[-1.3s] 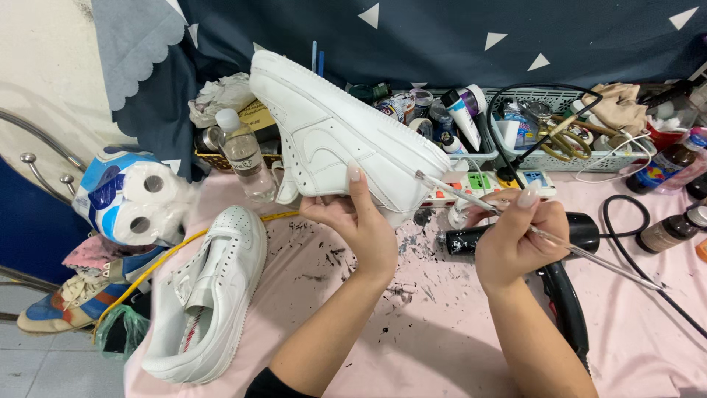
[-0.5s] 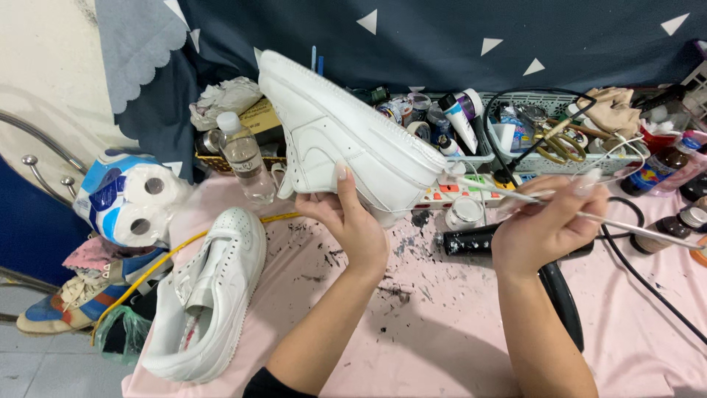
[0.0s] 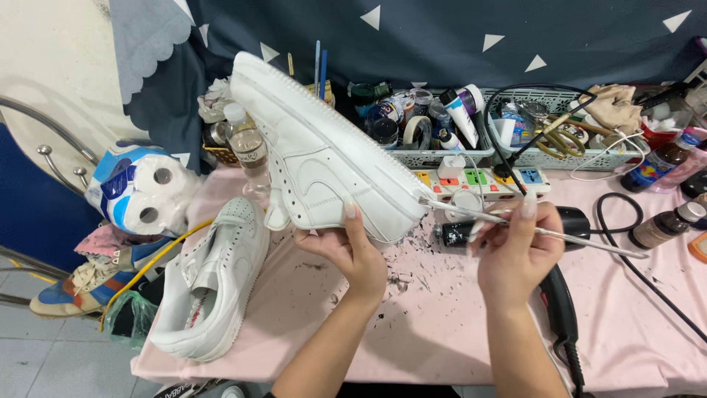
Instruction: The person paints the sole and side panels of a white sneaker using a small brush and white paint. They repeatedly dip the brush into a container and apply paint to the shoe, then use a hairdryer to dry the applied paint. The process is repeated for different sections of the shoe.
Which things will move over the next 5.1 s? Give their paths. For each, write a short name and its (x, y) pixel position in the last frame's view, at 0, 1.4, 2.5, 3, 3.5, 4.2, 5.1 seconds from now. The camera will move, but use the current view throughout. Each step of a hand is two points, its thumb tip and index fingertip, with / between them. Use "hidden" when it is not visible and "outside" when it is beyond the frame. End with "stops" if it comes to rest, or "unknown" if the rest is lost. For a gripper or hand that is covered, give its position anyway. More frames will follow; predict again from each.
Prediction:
white sneaker: (326, 160) (337, 204) (325, 202) (330, 199) (332, 198) (325, 197) (318, 195)
clear-handled paintbrush: (534, 230) (512, 236) (546, 191) (493, 191) (503, 235) (501, 247) (502, 245)
left hand: (350, 210)/(311, 210) (320, 232)/(303, 230) (310, 235)/(292, 227) (311, 234)/(295, 225) (313, 233)/(298, 225) (311, 234)/(291, 226) (309, 236)/(286, 230)
right hand: (528, 205)/(514, 221) (504, 212)/(491, 230) (529, 174)/(523, 185) (481, 184)/(490, 192) (506, 220)/(492, 233) (486, 227)/(474, 237) (495, 222)/(480, 234)

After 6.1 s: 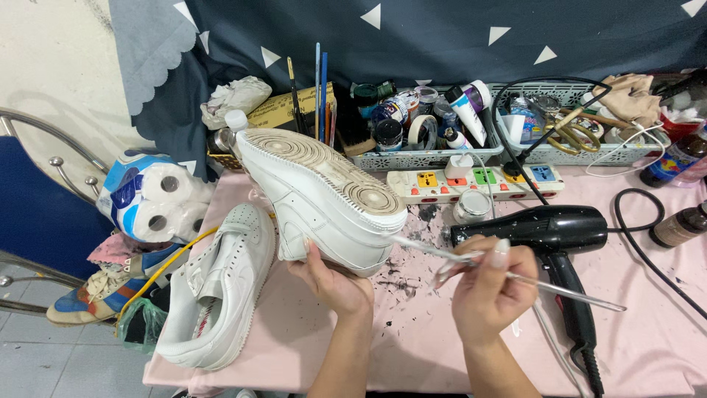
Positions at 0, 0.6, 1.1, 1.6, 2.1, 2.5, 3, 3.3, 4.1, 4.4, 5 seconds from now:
white sneaker: (324, 201) (332, 192) (350, 191) (385, 206) (398, 222) (391, 220) (394, 222) (388, 223) (368, 220) (355, 206) (354, 202)
clear-handled paintbrush: (508, 274) (510, 276) (549, 288) (548, 312) (498, 303) (504, 270) (509, 290) (594, 264) (578, 302) (580, 317) (511, 293)
left hand: (310, 246)/(293, 235) (310, 244)/(302, 226) (317, 241)/(324, 214) (349, 230)/(371, 212) (369, 235)/(390, 219) (364, 232)/(387, 218) (368, 235)/(386, 217) (344, 218)/(372, 199) (380, 253)/(383, 234) (367, 243)/(366, 220) (363, 238)/(361, 218)
right hand: (502, 251)/(487, 261) (508, 258)/(494, 267) (553, 266)/(531, 271) (569, 301)/(552, 301) (487, 276)/(477, 274) (485, 244)/(473, 247) (490, 265)/(480, 265) (611, 260)/(577, 264) (539, 277)/(542, 280) (526, 280)/(527, 288) (480, 267)/(487, 277)

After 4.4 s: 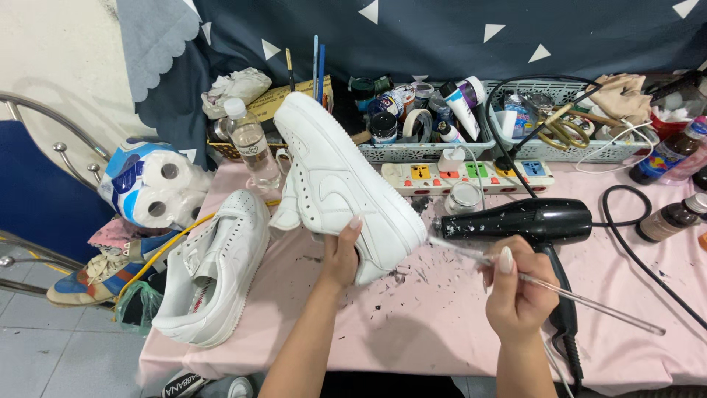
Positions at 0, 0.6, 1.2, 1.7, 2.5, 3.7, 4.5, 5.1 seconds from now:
white sneaker: (345, 188) (345, 185) (344, 182) (342, 182) (324, 191) (318, 200) (316, 199) (312, 201)
clear-handled paintbrush: (545, 285) (484, 265) (483, 260) (516, 271) (498, 288) (474, 264) (463, 274) (455, 272)
left hand: (356, 222)/(356, 202) (351, 218)/(351, 201) (346, 222)/(346, 203) (346, 233)/(344, 212) (320, 222)/(314, 210) (294, 217)/(301, 199) (302, 210)/(296, 198) (300, 211)/(285, 200)
right hand: (498, 252)/(499, 260) (457, 241)/(463, 251) (449, 233)/(453, 242) (483, 243)/(483, 246) (471, 256)/(467, 261) (454, 246)/(452, 249) (428, 247)/(432, 251) (425, 246)/(427, 249)

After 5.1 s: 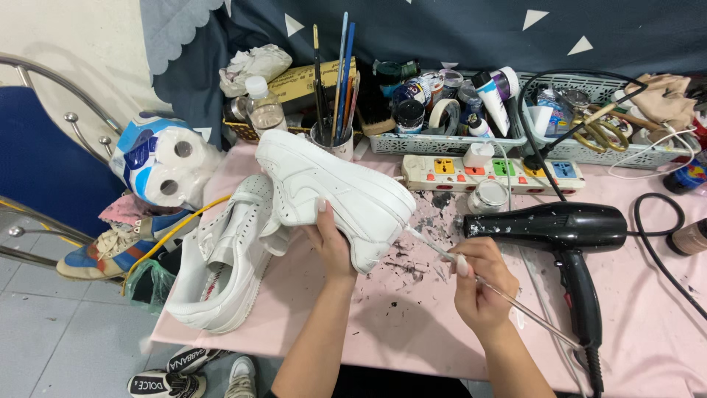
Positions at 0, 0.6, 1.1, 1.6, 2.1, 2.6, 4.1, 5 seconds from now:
white sneaker: (334, 196) (334, 195) (336, 199) (338, 194) (333, 196) (331, 199) (400, 163) (401, 165)
clear-handled paintbrush: (493, 287) (489, 282) (504, 282) (506, 285) (516, 265) (530, 261) hidden hidden
black hairdryer: (567, 235) (567, 235) (567, 235) (567, 235) (567, 235) (567, 235) (569, 240) (643, 204)
left hand: (321, 206)/(304, 192) (320, 204)/(308, 191) (322, 206)/(311, 191) (326, 210)/(319, 194) (326, 211)/(315, 195) (327, 214)/(315, 195) (396, 188)/(384, 164) (395, 168)/(389, 145)
right hand: (460, 256)/(462, 260) (464, 259)/(467, 262) (467, 247)/(470, 252) (478, 259)/(476, 263) (496, 246)/(490, 251) (511, 242)/(505, 243) (567, 292)/(576, 286) (658, 258)/(694, 253)

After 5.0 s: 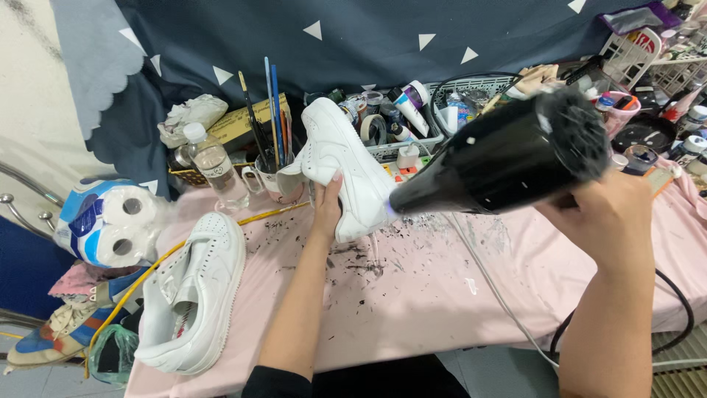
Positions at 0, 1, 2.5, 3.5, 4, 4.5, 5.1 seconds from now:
white sneaker: (342, 171) (304, 241) (297, 237) (320, 240) (328, 241) (329, 243) (314, 256)
black hairdryer: (519, 157) (503, 172) (534, 187) (575, 186) (576, 180) (573, 191) (561, 216)
left hand: (337, 174)/(330, 158) (309, 252)/(282, 239) (338, 248)/(307, 233) (339, 258)/(298, 239) (335, 258)/(305, 237) (324, 259)/(303, 235) (264, 274)/(286, 243)
right hand: (531, 190)/(549, 179) (494, 220)/(509, 207) (517, 236)/(533, 215) (549, 234)/(570, 227) (548, 226)/(572, 221) (540, 233)/(569, 223) (524, 241)/(559, 221)

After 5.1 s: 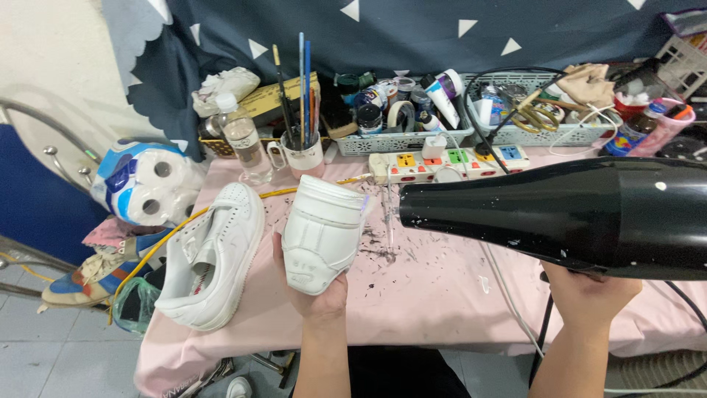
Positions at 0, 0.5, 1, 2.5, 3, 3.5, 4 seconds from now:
white sneaker: (325, 232) (325, 236) (332, 244) (304, 233) (301, 225) (297, 228) (284, 227)
black hairdryer: (585, 218) (565, 210) (599, 221) (587, 197) (549, 169) (559, 167) (533, 189)
left hand: (274, 244)/(298, 217) (284, 261)/(300, 231) (302, 264)/(317, 222) (365, 262)/(366, 245) (360, 253)/(359, 247) (355, 262)/(356, 248) (352, 264)/(352, 250)
right hand: (541, 240)/(582, 223) (519, 237)/(555, 222) (569, 254)/(600, 241) (561, 239)/(591, 228) (536, 217)/(558, 209) (542, 217)/(568, 211) (523, 222)/(541, 208)

